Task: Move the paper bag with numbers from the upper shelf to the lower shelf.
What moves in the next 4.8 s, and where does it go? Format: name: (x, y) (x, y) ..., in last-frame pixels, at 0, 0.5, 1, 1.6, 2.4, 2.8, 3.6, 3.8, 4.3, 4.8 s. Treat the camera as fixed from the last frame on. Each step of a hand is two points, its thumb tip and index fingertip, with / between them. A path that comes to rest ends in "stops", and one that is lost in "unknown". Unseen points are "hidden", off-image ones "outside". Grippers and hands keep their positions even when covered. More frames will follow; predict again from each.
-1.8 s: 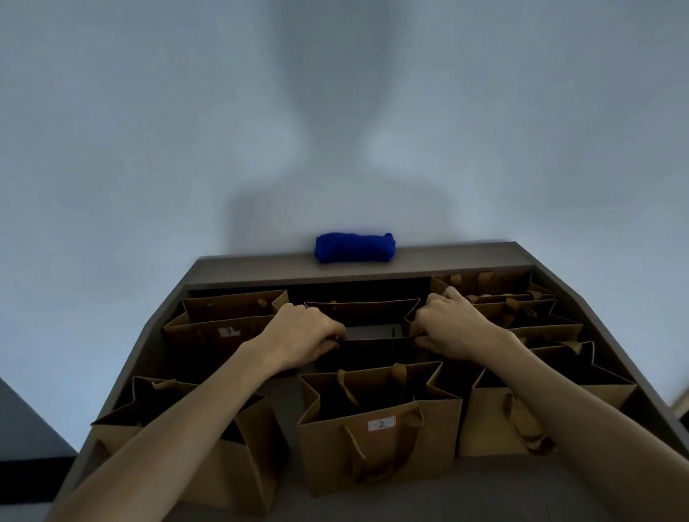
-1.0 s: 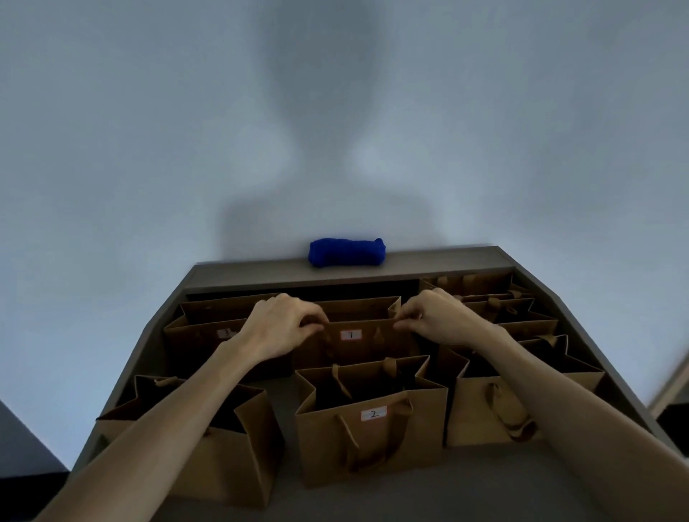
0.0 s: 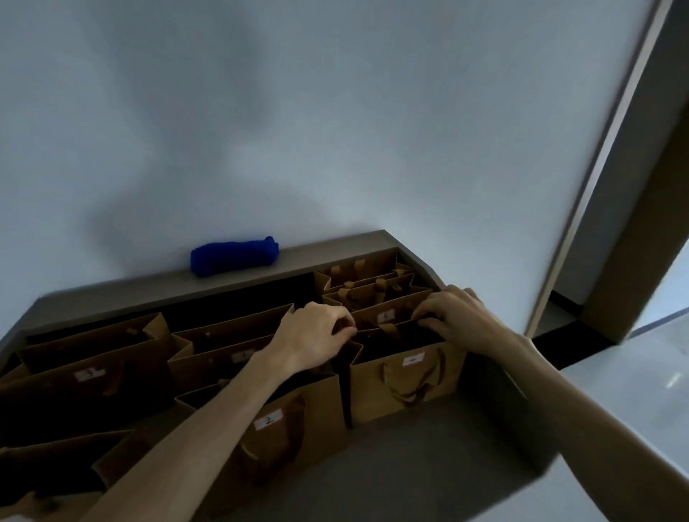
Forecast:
brown paper bag labeled 4: (405, 375) (419, 396) (418, 383) stops
brown paper bag labeled 9: (361, 271) (361, 271) (361, 271) (361, 271) (361, 271) (368, 276) (369, 277) (368, 277) (361, 261) (362, 246)
left hand: (357, 325)/(358, 318) (381, 355)/(381, 347) (365, 312)/(365, 307) (362, 349)/(376, 340) (354, 303)/(358, 304) (339, 275)/(336, 273) (340, 281)/(342, 275) (328, 279)/(334, 275) (305, 245)/(317, 243) (293, 218)/(298, 209)
right hand: (419, 318)/(413, 316) (443, 345)/(436, 343) (421, 323)/(417, 322) (406, 301)/(399, 288) (394, 272)/(390, 275) (400, 272)/(388, 275) (404, 274)/(393, 279) (404, 270)/(395, 273) (394, 267)/(414, 201) (396, 263)/(408, 205)

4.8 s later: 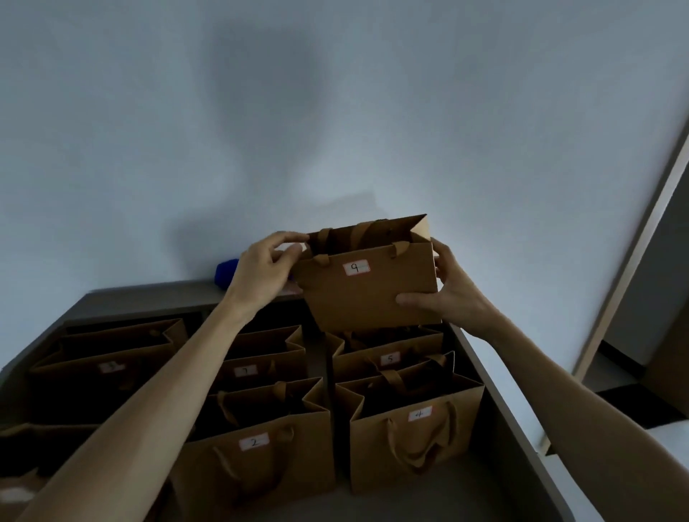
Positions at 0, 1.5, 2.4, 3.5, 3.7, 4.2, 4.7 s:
brown paper bag labeled 9: (366, 278) outside outside outside outside outside outside
right hand: (399, 299)/(420, 241) outside outside outside outside outside outside

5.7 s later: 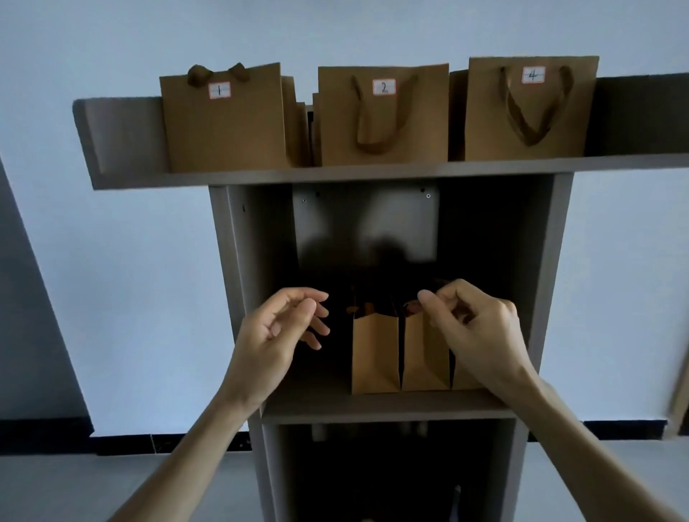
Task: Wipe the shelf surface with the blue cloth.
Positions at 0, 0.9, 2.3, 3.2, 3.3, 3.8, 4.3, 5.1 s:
brown paper bag labeled 7: hidden (360, 82) (360, 82) (360, 82) (360, 82) (372, 103) (359, 98) outside
brown paper bag labeled 4: (529, 110) (529, 110) (529, 110) (529, 110) (529, 110) (516, 101) (462, 67) (395, 26)
brown paper bag labeled 5: hidden (487, 78) (487, 78) (487, 78) (487, 78) (473, 73) (428, 44) (377, 9)
brown paper bag labeled 2: (383, 115) (383, 115) (362, 79) (263, 43) (272, 43) stops
brown paper bag labeled 1: (226, 121) (226, 121) (243, 89) (249, 49) stops
left hand: (311, 305)/(324, 299) outside (247, 91)/(252, 86) (309, 37)/(314, 44) (328, 41)/(334, 47) (368, 84)/(375, 88) (362, 80)/(366, 85) (364, 25)/(374, 28)
right hand: (427, 292)/(436, 310) outside (374, 65)/(368, 72) (318, 48)/(311, 49) (366, 38)/(356, 39) (503, 74)/(484, 73) (450, 60)/(439, 69) (452, 78)/(435, 97)

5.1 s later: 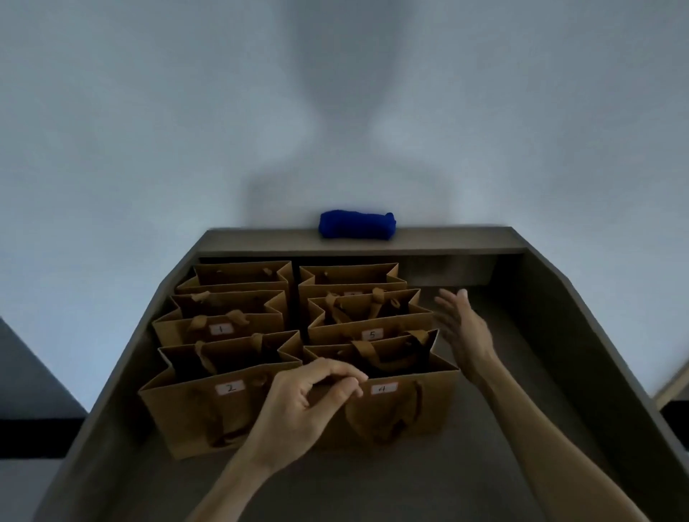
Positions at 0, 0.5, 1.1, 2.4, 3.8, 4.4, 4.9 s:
brown paper bag labeled 7: (352, 280) (337, 275) (346, 276) stops
brown paper bag labeled 4: (388, 396) (340, 369) (344, 383) stops
brown paper bag labeled 5: (369, 320) (337, 300) (351, 315) stops
blue cloth: (357, 225) (357, 225) (358, 223) (515, 408) (532, 439) (442, 360) (428, 348)
left hand: (351, 383)/(363, 375) (306, 380)/(318, 365) (331, 303)/(342, 292) (470, 404)/(484, 345) (362, 473)/(372, 461) (412, 478)/(426, 458) (422, 462)/(433, 441)
right hand: (458, 294)/(438, 290) (400, 296)/(383, 298) (376, 227)/(378, 210) (540, 408)/(530, 383) (527, 449)/(538, 419) (439, 370)/(439, 339) (431, 364)/(430, 337)

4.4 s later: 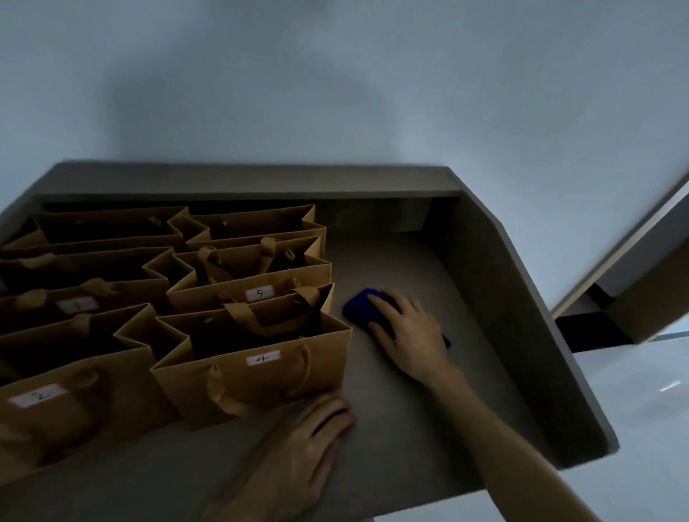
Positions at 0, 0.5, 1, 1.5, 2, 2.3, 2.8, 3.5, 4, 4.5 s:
brown paper bag labeled 7: (256, 226) (256, 226) (256, 226) (256, 226) (256, 226) (256, 226) (256, 226) (256, 226) (256, 226) (277, 217)
blue cloth: (375, 314) (360, 303) (354, 271) (387, 236) (440, 339) (438, 355) (413, 335) (279, 481) (306, 469) (306, 469)
left hand: (341, 445)/(356, 421) (352, 430)/(364, 403) (359, 431)/(371, 400) (358, 429)/(368, 405) (361, 432)/(373, 406) (361, 432)/(373, 406) (359, 437)/(367, 416) (286, 404)/(307, 390) (239, 212)/(249, 199) (251, 246)/(263, 229)
right hand: (372, 325)/(373, 293) (364, 320)/(363, 290) (348, 277)/(343, 256) (394, 251)/(397, 234) (444, 358)/(445, 328) (440, 372)/(441, 340) (418, 352)/(415, 324) (277, 498)/(265, 454) (311, 252)/(311, 228) (290, 287)/(283, 262)

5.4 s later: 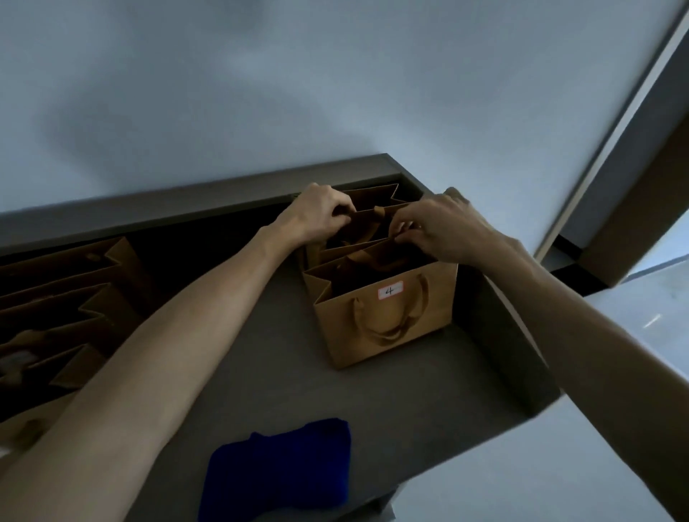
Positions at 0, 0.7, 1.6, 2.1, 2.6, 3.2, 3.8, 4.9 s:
brown paper bag labeled 4: (385, 301) (392, 310) (405, 299) stops
brown paper bag labeled 5: (355, 235) (379, 234) stops
blue cloth: (278, 471) (278, 471) (215, 341) (234, 402) (254, 273) (188, 287) (222, 330) (228, 491)
left hand: (348, 215)/(356, 209) (300, 232)/(310, 224) (170, 452)/(181, 438) (197, 462)/(211, 448) (223, 430)/(238, 405) (222, 432)/(236, 408) (209, 435)/(221, 423) outside
right hand: (397, 236)/(390, 231) (338, 283)/(319, 271) (214, 353)/(206, 323) (245, 423)/(231, 391) (255, 276)/(258, 257) (194, 294)/(188, 273) (235, 341)/(227, 316) (80, 387)/(74, 352)

